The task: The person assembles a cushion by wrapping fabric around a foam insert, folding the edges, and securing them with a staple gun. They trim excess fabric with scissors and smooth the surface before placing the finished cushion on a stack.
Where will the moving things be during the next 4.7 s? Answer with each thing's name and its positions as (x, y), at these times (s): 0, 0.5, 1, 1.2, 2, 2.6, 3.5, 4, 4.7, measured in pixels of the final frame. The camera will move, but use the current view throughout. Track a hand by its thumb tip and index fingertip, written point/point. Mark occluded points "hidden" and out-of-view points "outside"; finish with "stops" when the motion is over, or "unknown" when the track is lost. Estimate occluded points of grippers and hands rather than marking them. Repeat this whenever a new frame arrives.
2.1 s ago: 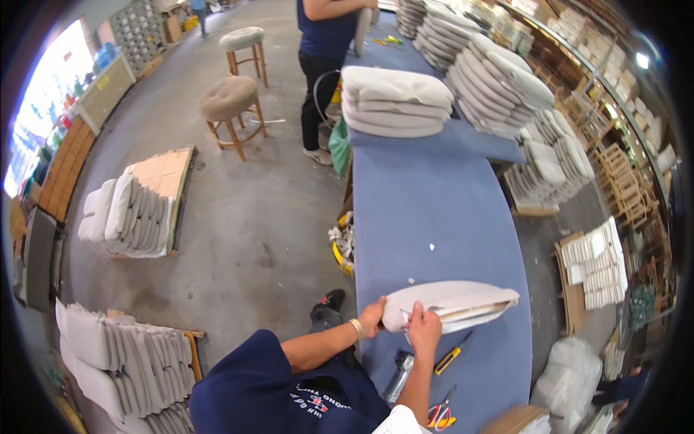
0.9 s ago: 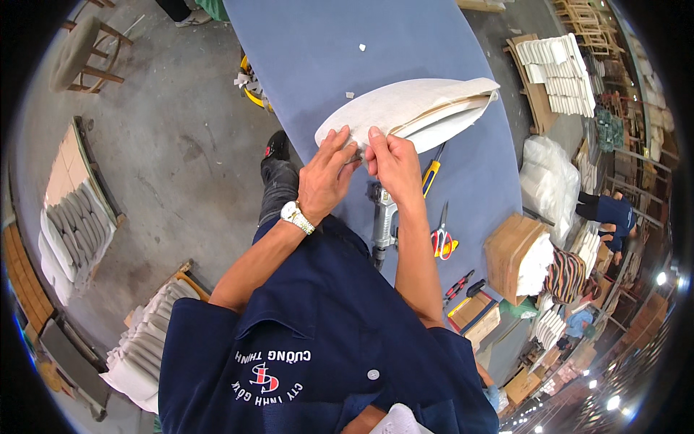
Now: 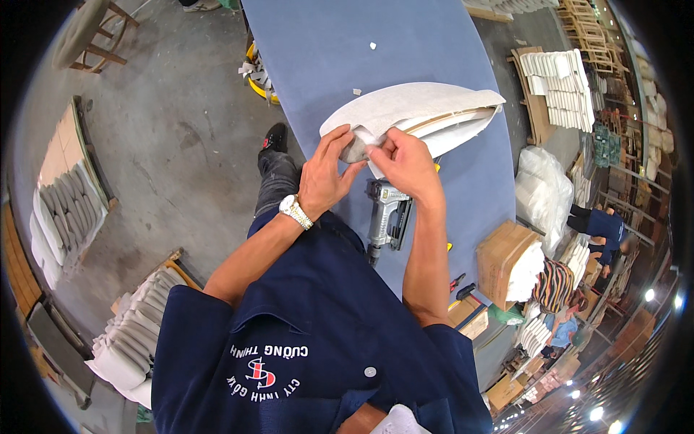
light grey fabric-covered cushion: (414, 117) (416, 121) (392, 77) (389, 70) (418, 119) (406, 123) (409, 122) (411, 112) (410, 96)
left hand: (360, 166)/(350, 134) (344, 155)/(340, 134) (295, 105)/(294, 80) (295, 91)/(295, 68) (338, 157)/(349, 136) (354, 170)/(360, 151) (353, 162)/(351, 128) (344, 144)/(349, 117) (330, 123)/(327, 98)
right hand: (367, 145)/(384, 155) (456, 130)/(448, 135) (502, 280)/(496, 278) (535, 321)/(535, 318) (407, 144)/(380, 145) (377, 141)/(366, 172) (372, 147)/(365, 179) (358, 136)/(350, 167) (334, 125)/(324, 135)

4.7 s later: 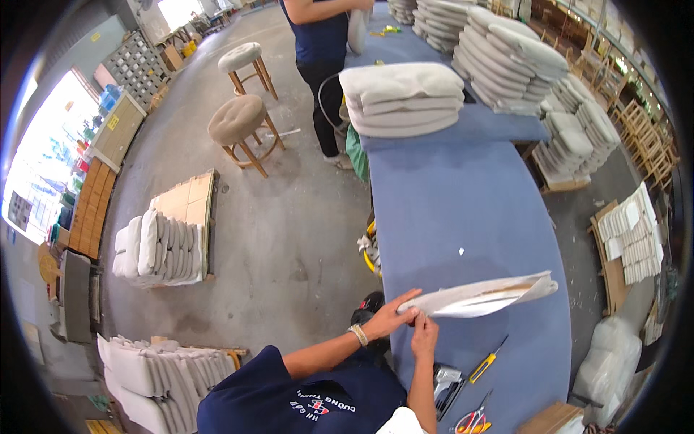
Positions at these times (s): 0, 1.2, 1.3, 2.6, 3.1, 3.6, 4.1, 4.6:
light grey fabric-covered cushion: (479, 296) (479, 317) (480, 317) (477, 319) (476, 318) (476, 319) (480, 313) (484, 313)
silver pneumatic staple gun: (446, 390) (447, 375) (450, 377) (431, 357) (427, 356) (425, 359) (434, 369) (431, 381)
left hand: (415, 311)/(418, 291) (426, 331)/(430, 305) (426, 329)/(430, 303) (412, 337)/(429, 307) (408, 338)/(431, 308) (405, 339)/(429, 312) (419, 325)/(428, 296) (418, 329)/(427, 298)
right hand: (419, 312)/(410, 318) (440, 387)/(452, 385) (442, 385)/(455, 382) (416, 371)/(429, 357) (411, 367)/(423, 356) (409, 368)/(421, 356) (416, 374)/(427, 366) (436, 383)/(448, 375)

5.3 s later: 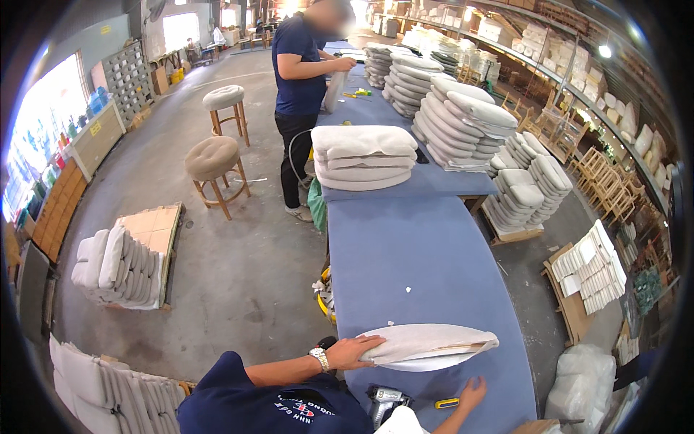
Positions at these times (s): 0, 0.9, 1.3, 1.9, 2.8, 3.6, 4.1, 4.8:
light grey fabric-covered cushion: (427, 346) (422, 338) (380, 334) (385, 337) (411, 345) (409, 340) (406, 341) (412, 346)
left hand: (373, 365)/(385, 338) (359, 326)/(388, 313) (321, 304)/(351, 297) (305, 285)/(335, 282) (384, 360)/(420, 348) (390, 369)/(426, 362) (355, 325)/(396, 321) (389, 352)/(423, 362)
right hand: (472, 380)/(481, 378) (483, 361)/(479, 370) (429, 382)/(427, 388) (415, 377)/(421, 374) (419, 372)/(416, 372) (422, 367)/(416, 373) (431, 363)/(425, 370) (427, 368)/(422, 371)

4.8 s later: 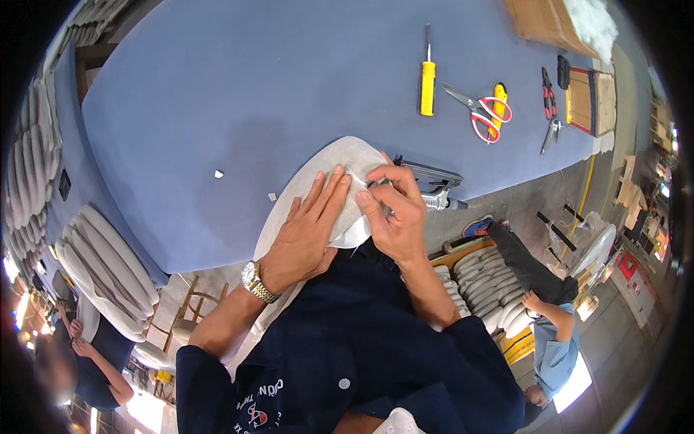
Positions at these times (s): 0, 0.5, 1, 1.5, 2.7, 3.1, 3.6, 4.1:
light grey fabric-covered cushion: (317, 215) (314, 210) (317, 206) (317, 194) (325, 196) (324, 198) (334, 211) (329, 223)
left hand: (330, 242)/(346, 176) (337, 238)/(344, 175) (338, 268)/(322, 194) (330, 239)/(358, 172) (329, 245)/(358, 183) (336, 240)/(377, 183) (348, 220)/(361, 169) (383, 134)/(380, 134)
right hand: (359, 192)/(365, 195) (360, 186)/(364, 187) (366, 181)/(373, 182) (362, 175)/(371, 177) (374, 180)/(379, 188) (392, 178)/(396, 193) (384, 190)/(387, 202) (366, 223)/(369, 227)

